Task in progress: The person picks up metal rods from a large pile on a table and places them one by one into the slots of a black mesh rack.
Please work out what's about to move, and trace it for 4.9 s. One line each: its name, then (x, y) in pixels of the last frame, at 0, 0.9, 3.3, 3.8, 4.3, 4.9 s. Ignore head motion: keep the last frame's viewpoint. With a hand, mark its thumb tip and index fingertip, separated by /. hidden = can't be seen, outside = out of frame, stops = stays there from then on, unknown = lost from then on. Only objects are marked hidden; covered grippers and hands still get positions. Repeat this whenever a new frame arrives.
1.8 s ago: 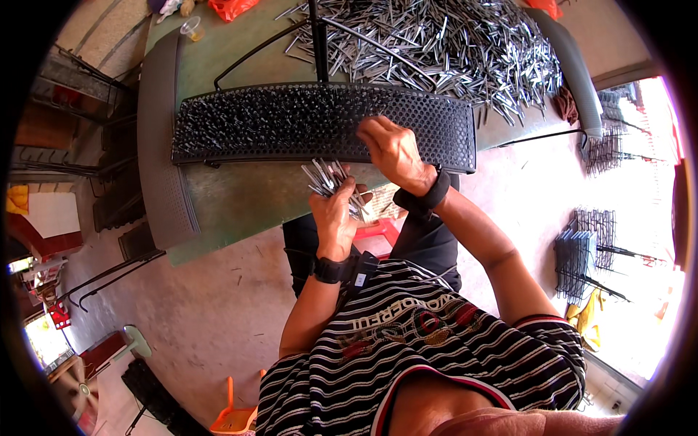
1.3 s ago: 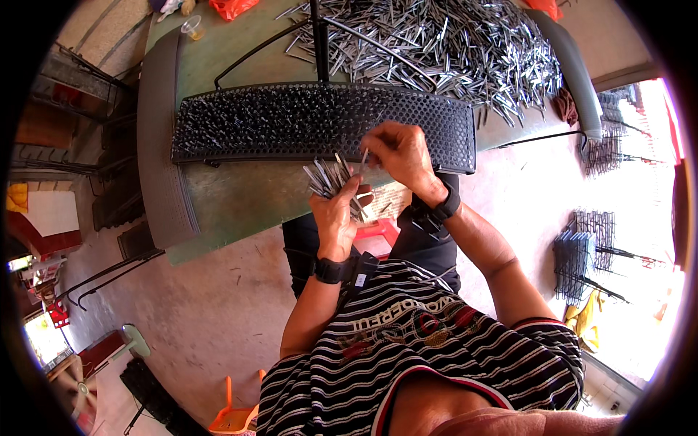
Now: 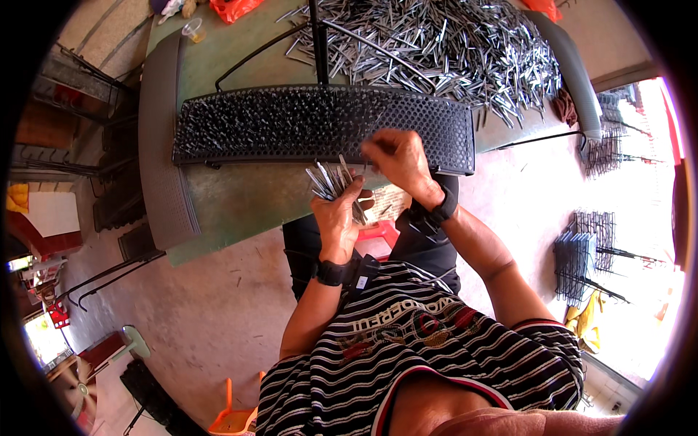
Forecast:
bundle of metal rods: (334, 182) (331, 183) (375, 167) (357, 203) (376, 183) (368, 148)
left hand: (360, 180)/(355, 173) (358, 183)/(351, 174) (392, 168)/(392, 159) (377, 205)/(373, 185) (397, 186)/(395, 173) (389, 149)/(383, 141)
right hand: (364, 149)/(367, 146) (363, 146)/(363, 144) (401, 166)/(385, 155) (382, 195)/(371, 187) (416, 163)/(409, 164) (426, 93)/(431, 87)

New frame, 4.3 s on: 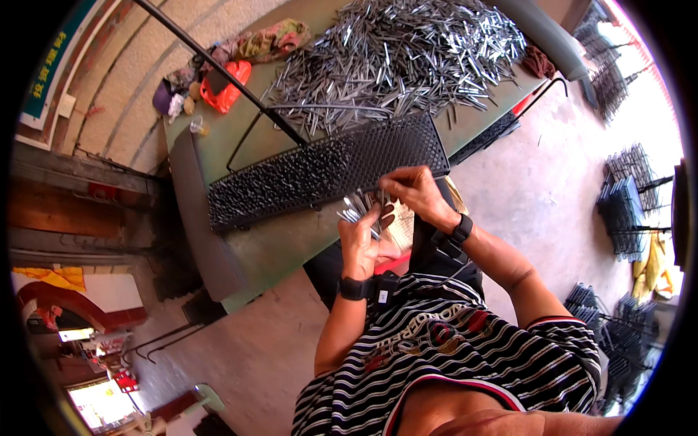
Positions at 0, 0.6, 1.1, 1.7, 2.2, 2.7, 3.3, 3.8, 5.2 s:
bundle of metal rods: (360, 208) (348, 183) (347, 180) (352, 180) (348, 182) (350, 181) (345, 185) stops
left hand: (377, 206)/(375, 196) (364, 178)/(358, 173) (361, 174)/(357, 171) (368, 173)/(363, 166) (365, 176)/(359, 169) (368, 174)/(362, 167) (362, 181)/(357, 174) stops
right hand: (384, 181)/(382, 184) (375, 120)/(377, 113) (369, 122)/(370, 117) (376, 129)/(375, 127) (378, 120)/(379, 114) (369, 164)/(370, 163) (366, 127)/(366, 121) (359, 163)/(363, 165) (367, 130)/(366, 124)

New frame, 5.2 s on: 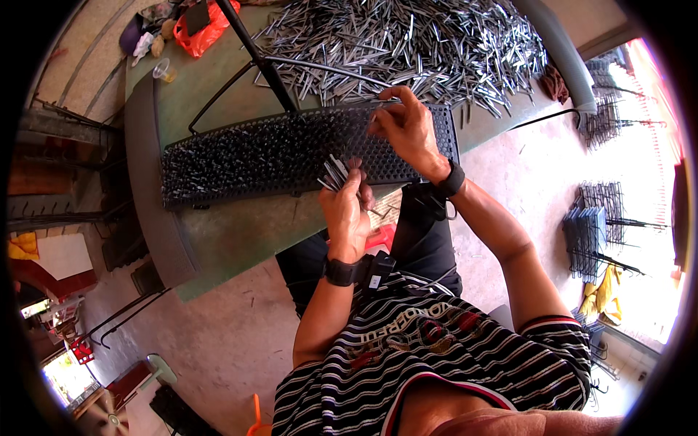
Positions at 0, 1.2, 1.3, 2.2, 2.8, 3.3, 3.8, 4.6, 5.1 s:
bundle of metal rods: (337, 174) (338, 182) (337, 182) (335, 182) (332, 183) (334, 184) (333, 184) (329, 190) (335, 191)
left hand: (357, 168)/(358, 162) (355, 177)/(351, 169) (355, 178)/(352, 171) (355, 179)/(348, 169) (350, 181)/(344, 171) (350, 183)/(345, 173) (351, 182)/(346, 173) (344, 187)/(341, 179) (351, 188)/(349, 184)
right hand: (380, 112)/(380, 104) (386, 127)/(387, 120) (380, 119)/(382, 111) (370, 133)/(371, 125) (361, 140)/(362, 135) (365, 129)/(366, 122) (356, 158)/(358, 151) (355, 138)/(357, 131) (354, 155)/(356, 147)

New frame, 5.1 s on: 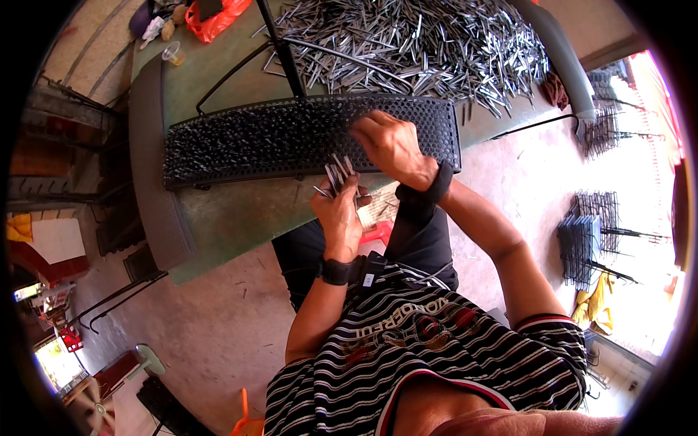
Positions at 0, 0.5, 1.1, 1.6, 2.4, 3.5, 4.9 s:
bundle of metal rods: (338, 177) (334, 178) (333, 179) (332, 181) (328, 181) (325, 182) (354, 147)
left hand: (354, 174)/(352, 170) (350, 175)/(349, 168) (349, 173)/(346, 165) (348, 180)/(348, 171) (343, 182)/(342, 172) (337, 183)/(335, 174) (368, 153)/(370, 145)
right hand: (359, 142)/(361, 135) (362, 121)/(368, 118) (356, 166)/(361, 163) (359, 132)/(358, 125) (357, 135)/(360, 128) (355, 138)/(356, 132) (394, 97)/(397, 89)

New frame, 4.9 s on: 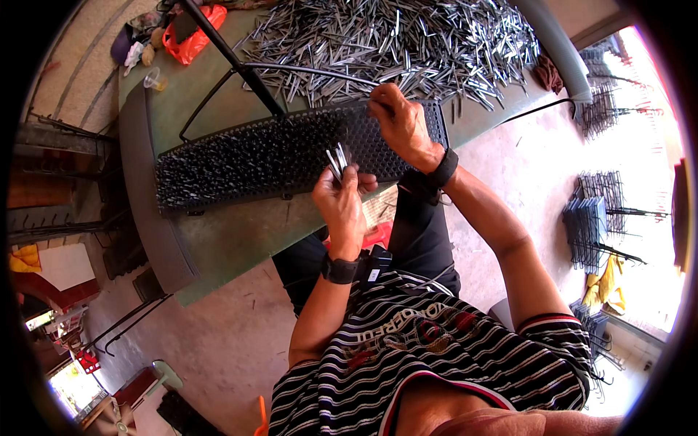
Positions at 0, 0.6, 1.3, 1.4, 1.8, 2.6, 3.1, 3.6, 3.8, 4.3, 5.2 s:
bundle of metal rods: (338, 161) (345, 165) (340, 162) (341, 163) (348, 162) (351, 162) (351, 162) (353, 160) (366, 159) (364, 163) hidden
left hand: (353, 167)/(354, 157) (358, 165)/(358, 156) (352, 165)/(354, 159) (353, 165)/(354, 158) (359, 165)/(362, 156) (360, 166)/(363, 155) (365, 167)/(365, 154) (363, 167)/(367, 156) (376, 164)/(380, 153) (376, 167)/(380, 157) (388, 173)/(393, 165)
right hand: (374, 105)/(377, 96) (364, 143)/(364, 140) (373, 110)/(372, 108) (370, 118)/(373, 116) (395, 100)/(397, 94) (383, 107)/(383, 105) (404, 97)/(402, 92) (387, 112)/(388, 105) (380, 144)/(380, 135) (403, 95)/(406, 87) (412, 93)/(416, 83)

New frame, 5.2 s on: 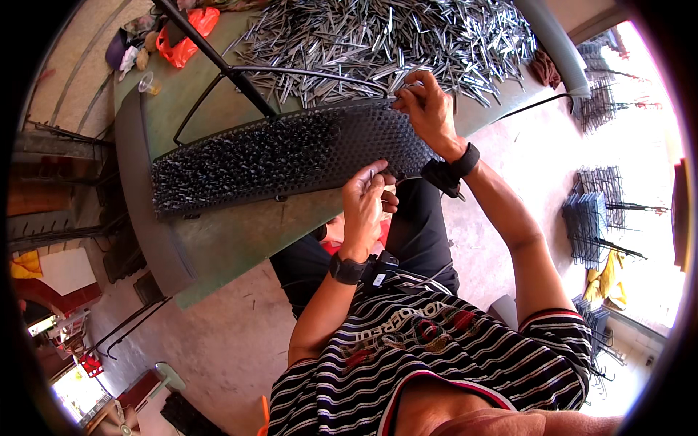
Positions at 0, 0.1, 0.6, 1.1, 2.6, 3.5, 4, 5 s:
large pile of metal rods: (393, 45) (393, 45) (393, 45) (393, 45) (393, 45) (377, 58) stops
left hand: (381, 173)/(387, 165) (379, 173)/(384, 164) (383, 189)/(364, 156) (305, 230)/(303, 210) unknown
right hand: (405, 92)/(408, 81) (401, 95)/(402, 87) (371, 178)/(372, 174) (330, 162)/(328, 159) outside (281, 5)/outside (283, 19)/(282, 12) (354, 0)/outside

